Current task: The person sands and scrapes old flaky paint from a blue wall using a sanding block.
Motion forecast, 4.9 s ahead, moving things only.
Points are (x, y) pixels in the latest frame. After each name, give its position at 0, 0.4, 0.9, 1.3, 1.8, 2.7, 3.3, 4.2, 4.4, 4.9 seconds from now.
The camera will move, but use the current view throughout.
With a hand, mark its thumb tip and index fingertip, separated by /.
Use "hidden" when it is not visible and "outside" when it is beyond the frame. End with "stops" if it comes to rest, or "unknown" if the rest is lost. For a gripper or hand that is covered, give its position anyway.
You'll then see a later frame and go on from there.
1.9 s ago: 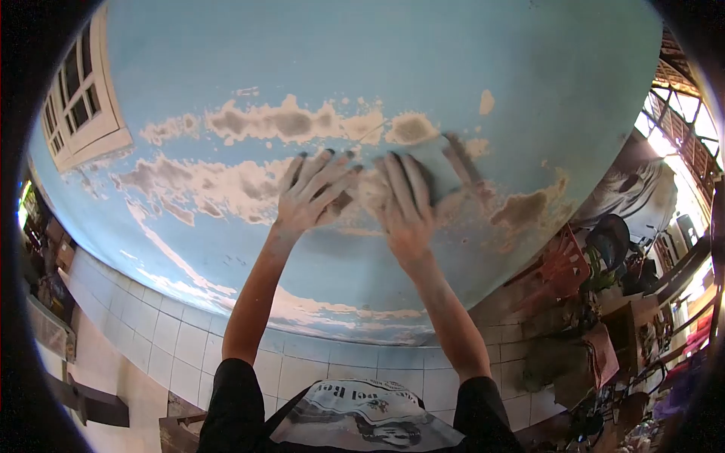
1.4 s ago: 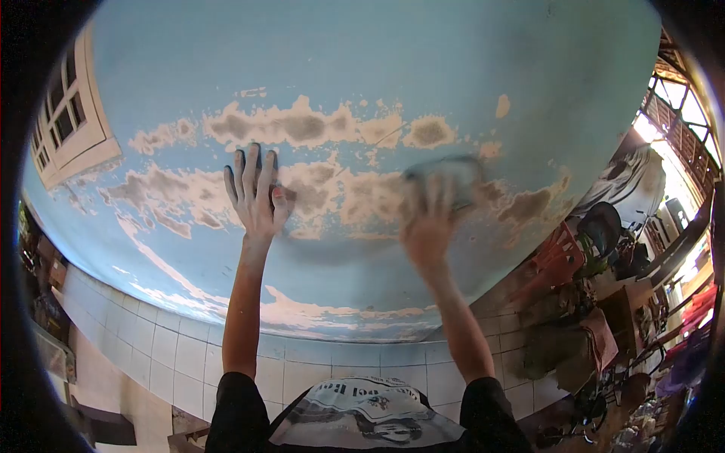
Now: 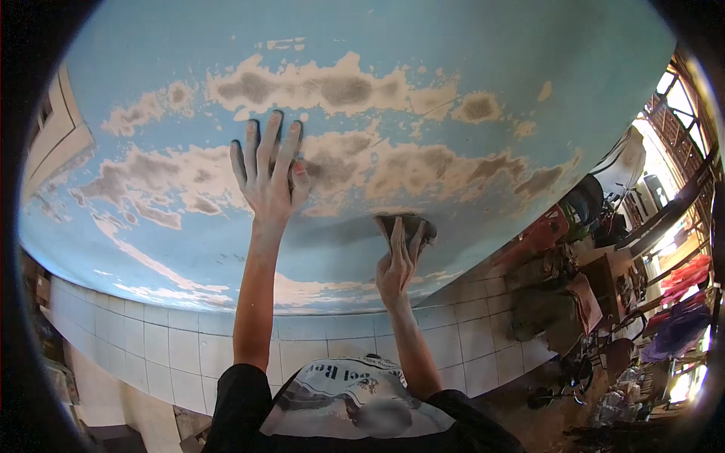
folded sandpaper sheet: (406, 229) (385, 211) (375, 201) (388, 211) (376, 217) (439, 226) (432, 212) (581, 111) (492, 135) (600, 110)
right hand: (393, 249)/(394, 218) (355, 231)/(350, 206) (348, 224)/(337, 203) (358, 231)/(355, 210) (348, 231)/(347, 210) (398, 226)/(410, 209) (422, 221)/(443, 200) (544, 115)/(564, 94) (474, 169)/(470, 142) (555, 112)/(569, 89)

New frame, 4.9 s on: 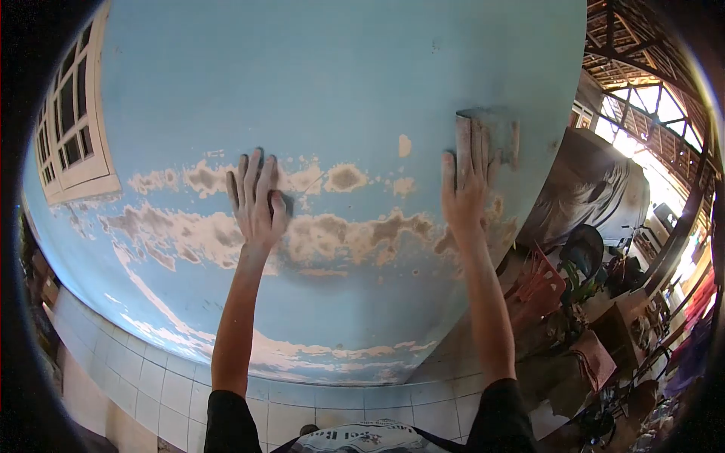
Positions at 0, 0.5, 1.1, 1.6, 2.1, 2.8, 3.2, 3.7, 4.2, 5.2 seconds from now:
folded sandpaper sheet: (487, 138) (473, 188) (539, 192) (495, 219) (528, 188) (517, 203) (510, 198) (494, 244) (520, 204) (493, 260)
right hand: (437, 160)/(440, 132) (458, 205)/(470, 184) (503, 204)/(518, 181) (470, 236)/(473, 220) (490, 199)/(515, 171) (485, 207)/(504, 180) (480, 206)/(504, 178) (463, 248)/(482, 227) (490, 208)/(515, 183) (477, 266)/(493, 243)

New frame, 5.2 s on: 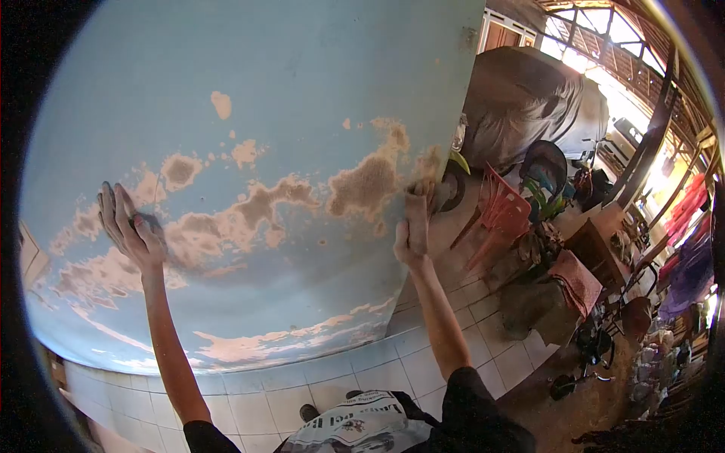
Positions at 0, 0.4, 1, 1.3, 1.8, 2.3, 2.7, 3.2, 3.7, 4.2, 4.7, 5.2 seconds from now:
folded sandpaper sheet: (420, 206) (409, 215) (453, 163) (439, 171) (430, 199) (446, 173) (440, 181) (441, 191) (430, 172) (432, 178) (398, 222) (396, 225)
left hand: (133, 218)/(116, 184) (135, 220)/(118, 184) (134, 219)/(118, 183) (136, 220)/(117, 183) (137, 220)/(116, 183) (135, 220)/(118, 184) (135, 219)/(116, 184) (133, 219)/(117, 184) (136, 217)/(119, 183) (263, 196)/(276, 162) (251, 201)/(267, 166) (208, 221)/(204, 188)
right hand: (401, 217)/(414, 185) (399, 219)/(408, 194) (420, 210)/(436, 187) (419, 200)/(434, 175) (427, 197)/(431, 169) (435, 202)/(439, 176) (431, 200)/(427, 178) (433, 211)/(436, 184) (401, 182)/(413, 155) (410, 183)/(421, 157) (376, 224)/(387, 202) (377, 232)/(382, 212)

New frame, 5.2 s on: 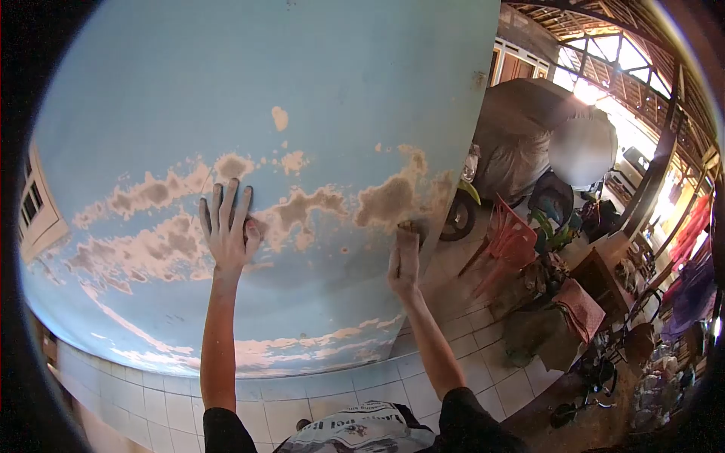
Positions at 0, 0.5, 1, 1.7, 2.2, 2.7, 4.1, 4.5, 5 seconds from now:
folded sandpaper sheet: (410, 241) (431, 224) (430, 203) (429, 197) (422, 207) (370, 205) (221, 192) (214, 215) (192, 215)
right hand: (393, 247)/(398, 229) (418, 225)/(427, 205) (412, 210)/(424, 188) (402, 212)/(404, 199) (394, 213)/(406, 189) (337, 221)/(355, 186) (211, 225)/(195, 208) (207, 238)/(189, 216) (190, 231)/(174, 208)

